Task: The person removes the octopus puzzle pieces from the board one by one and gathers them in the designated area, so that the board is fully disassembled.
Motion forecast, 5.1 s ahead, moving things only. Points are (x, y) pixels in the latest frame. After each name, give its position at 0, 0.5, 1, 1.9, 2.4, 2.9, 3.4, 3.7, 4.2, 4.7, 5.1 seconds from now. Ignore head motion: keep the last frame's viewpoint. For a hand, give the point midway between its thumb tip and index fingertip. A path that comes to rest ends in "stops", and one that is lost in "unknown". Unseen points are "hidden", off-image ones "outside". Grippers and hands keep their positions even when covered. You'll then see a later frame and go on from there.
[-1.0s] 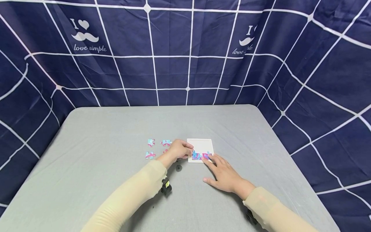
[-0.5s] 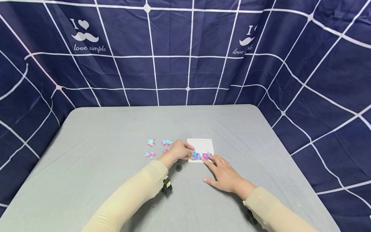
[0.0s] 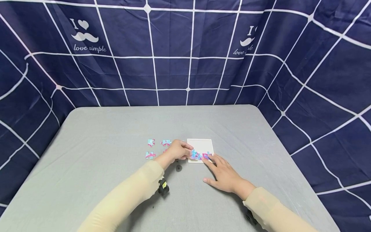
light blue corner puzzle piece: (194, 155) (186, 155) (179, 160) (164, 165) (155, 167) (149, 167) stops
left hand: (198, 153) (190, 153) (183, 158) (166, 162) (157, 165) (152, 165) (151, 165) (150, 165) (151, 160) (159, 156) (171, 154)

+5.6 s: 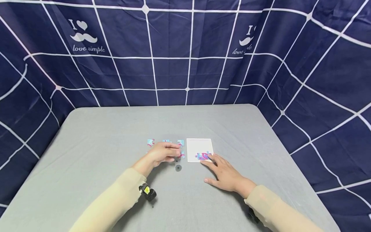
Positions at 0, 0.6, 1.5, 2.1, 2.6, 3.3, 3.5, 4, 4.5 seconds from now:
blue and pink edge puzzle piece: (201, 156) (201, 156) (201, 156) (201, 156) (202, 155) (202, 155) (201, 155) (199, 155) (193, 157)
left hand: (185, 151) (197, 150) (202, 152) (204, 154) (205, 155) (205, 155) (205, 154) (201, 154) (195, 156)

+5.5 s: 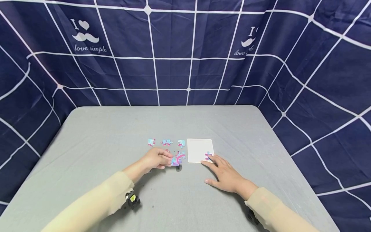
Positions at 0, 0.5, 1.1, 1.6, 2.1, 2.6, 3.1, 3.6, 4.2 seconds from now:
blue and pink edge puzzle piece: (176, 161) (169, 165) (167, 167) (167, 169) (168, 170) (168, 170) (168, 170) (168, 170) hidden
left hand: (176, 161) (170, 164) (168, 167) (166, 166) (171, 163) (179, 160) (190, 159) (200, 156) (206, 154)

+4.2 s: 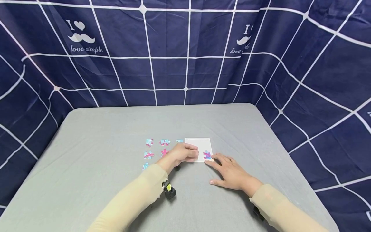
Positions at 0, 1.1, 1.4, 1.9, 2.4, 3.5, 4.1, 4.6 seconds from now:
purple and pink corner puzzle piece: (207, 155) (207, 155) (207, 155) (207, 155) (207, 155) (206, 154) (198, 154) (189, 157)
left hand: (203, 153) (208, 152) (208, 151) (209, 151) (211, 154) (210, 153) (201, 153) (193, 156)

